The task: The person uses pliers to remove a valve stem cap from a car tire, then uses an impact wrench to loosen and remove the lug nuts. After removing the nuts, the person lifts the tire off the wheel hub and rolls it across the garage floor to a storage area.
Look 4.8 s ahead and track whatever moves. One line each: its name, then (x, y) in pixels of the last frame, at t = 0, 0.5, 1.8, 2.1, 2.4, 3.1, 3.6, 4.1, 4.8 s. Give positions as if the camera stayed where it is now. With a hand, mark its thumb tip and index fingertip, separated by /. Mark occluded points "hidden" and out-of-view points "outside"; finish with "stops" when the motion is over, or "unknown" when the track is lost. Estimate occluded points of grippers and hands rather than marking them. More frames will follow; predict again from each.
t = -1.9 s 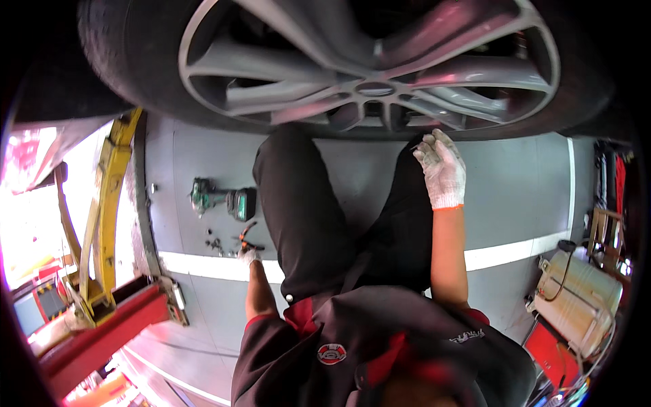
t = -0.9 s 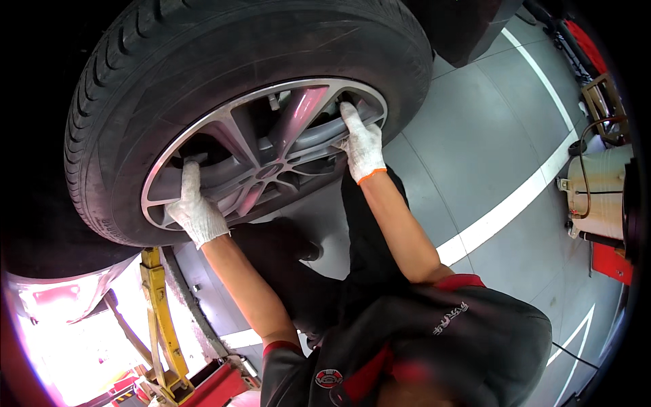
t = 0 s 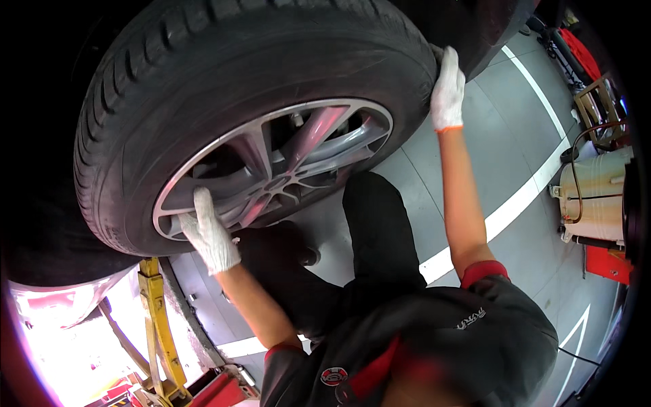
car wheel with black tire and silver rim: (259, 132) (268, 130) (269, 126) (259, 142) (254, 136) (265, 133) (261, 147) (260, 132) (262, 138)
left hand: (199, 194)/(184, 188) (115, 248)/(108, 232) (112, 248)/(96, 235) (93, 251)/(97, 231) (84, 246)/(86, 229) (110, 247)/(104, 232) (94, 254)/(101, 235) (106, 271)/(97, 248) (103, 253)/(111, 233)
right hand: (447, 52)/(432, 47) (450, 55)/(440, 51) (445, 51)/(436, 49) (506, 171)/(495, 142) (441, 44)/(430, 36) (482, 82)/(464, 74) (451, 51)/(440, 44) (434, 29)/(423, 29) (429, 17)/(416, 7)

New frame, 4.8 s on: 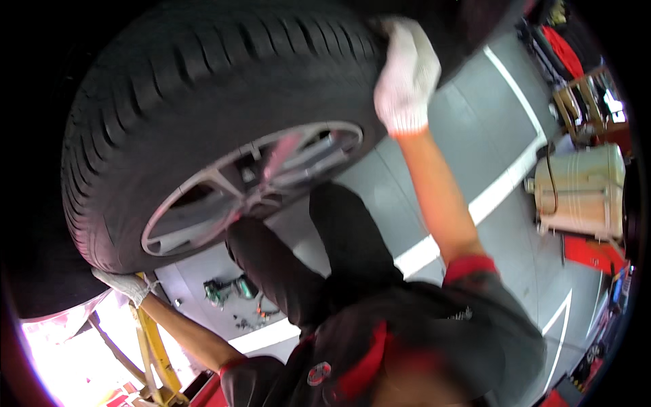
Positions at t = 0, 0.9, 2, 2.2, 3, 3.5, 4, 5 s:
car wheel with black tire and silver rim: (236, 148) (237, 141) (238, 139) (236, 140) (216, 152) (237, 144) (236, 144) (219, 161)
left hand: (93, 267)/(98, 247) (89, 261)/(95, 244) (112, 261)/(112, 251) (102, 267)/(106, 245) (113, 281)/(105, 255) (98, 266)/(103, 246) (151, 359)/(130, 344) (102, 265)/(105, 248)
right hand: (395, 32)/(384, 20) (484, 207)/(478, 177) (436, 92)/(429, 77) (478, 234)/(473, 203) (406, 22)/(404, 18) (462, 155)/(464, 120) (424, 28)/(403, 21) (406, 36)/(394, 25)

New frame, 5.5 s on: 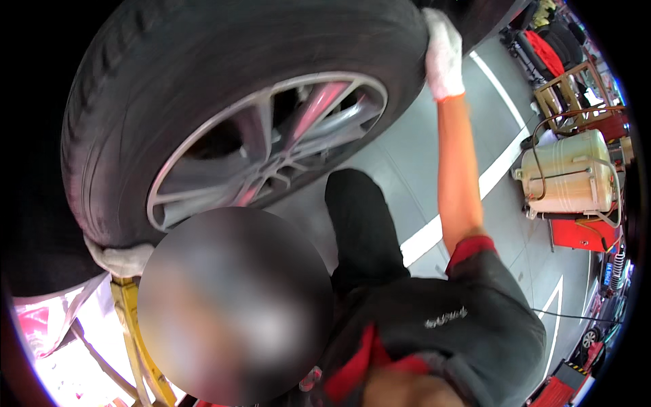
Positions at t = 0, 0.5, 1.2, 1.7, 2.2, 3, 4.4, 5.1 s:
car wheel with black tire and silver rim: (252, 120) (248, 125) (261, 115) (247, 129) (267, 101) (245, 125) (263, 119) (250, 101)
left hand: (101, 266)/(88, 245) (88, 245)/(92, 224) (152, 351)/(114, 337) (95, 248)/(100, 231) (92, 254)/(99, 237) (96, 252)/(99, 240) (182, 180)/(174, 177) (198, 190)/(198, 199)
right hand: (431, 10)/(418, 11) (527, 167)/(517, 137) (448, 21)/(431, 13) (501, 119)/(492, 99) (446, 27)/(420, 31) (483, 94)/(466, 74) (375, 120)/(360, 123) (403, 102)/(376, 99)

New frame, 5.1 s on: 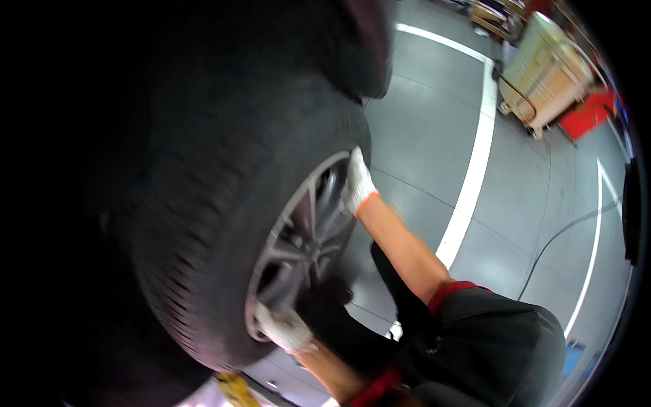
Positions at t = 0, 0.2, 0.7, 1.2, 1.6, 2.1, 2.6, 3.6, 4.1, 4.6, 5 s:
car wheel with black tire and silver rim: (254, 229) (282, 256) (398, 282) (477, 310) (502, 304) (532, 286) (553, 284) (588, 290) (603, 271) (615, 254) (623, 227)
left hand: (259, 305)/(262, 311) (266, 303)/(269, 307) (326, 261)/(317, 260) (428, 333)/(414, 315) (472, 321)/(450, 291) (552, 259)/(534, 240) (555, 225)/(528, 217) (578, 287)/(570, 251) (625, 240)/(617, 221) (609, 262)/(600, 244) (607, 246)/(604, 222)
right hand: (359, 148)/(340, 155) (385, 202)/(359, 204) (459, 265)/(441, 272) (509, 322)/(494, 329) (510, 341)/(487, 350) (531, 323)/(505, 324) (560, 326)/(543, 323) (599, 304)/(585, 317) (582, 303)/(569, 306) (609, 284)/(604, 297) unknown

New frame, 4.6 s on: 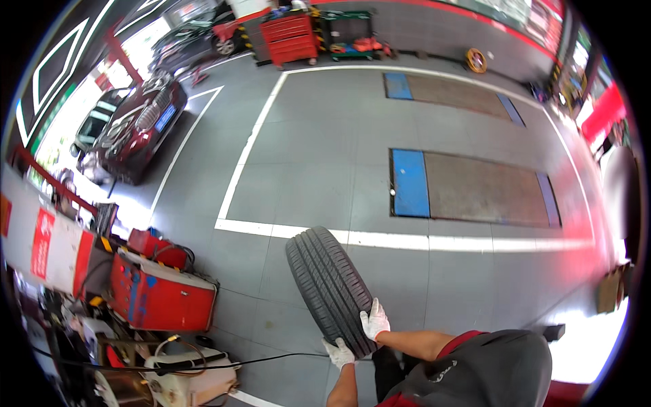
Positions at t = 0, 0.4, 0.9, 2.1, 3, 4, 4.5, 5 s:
car wheel with black tire and silver rim: (332, 292) (302, 265) (257, 211) (210, 166) (187, 165) (160, 166) (150, 169) (144, 174)
left hand: (338, 337)/(323, 339) (324, 326)/(303, 331) (256, 240)/(251, 254) (188, 175)/(191, 186) (194, 196)/(198, 204) (150, 178)/(154, 190) (149, 174)/(155, 181) (141, 181)/(146, 187)
right hand: (362, 314)/(378, 299) (307, 248)/(324, 237) (269, 199)/(276, 200) (199, 158)/(210, 149) (178, 153)/(187, 147) (158, 161)/(165, 161) (155, 160)/(163, 156) (148, 165)/(152, 160)

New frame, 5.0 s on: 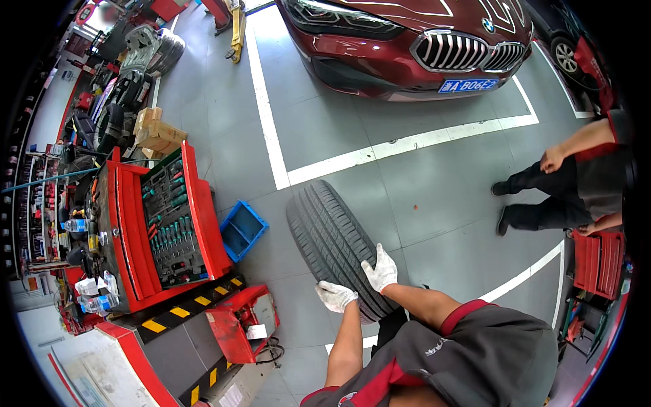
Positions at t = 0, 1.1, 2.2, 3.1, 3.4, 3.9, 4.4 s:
car wheel with black tire and silver rim: (341, 249) (265, 143) (212, 84) (186, 57) (183, 45) (181, 30) (177, 27)
left hand: (320, 282)/(317, 286) (263, 172)/(254, 186) (211, 109)/(209, 127) (186, 71)/(179, 85) (180, 58)/(177, 71) (174, 30)/(172, 40) (179, 34)/(173, 46)
right hand: (363, 264)/(381, 245) (307, 145)/(311, 151) (219, 76)/(231, 76) (190, 57)/(204, 50) (181, 33)/(195, 32) (186, 32)/(199, 24) (177, 24)/(186, 15)

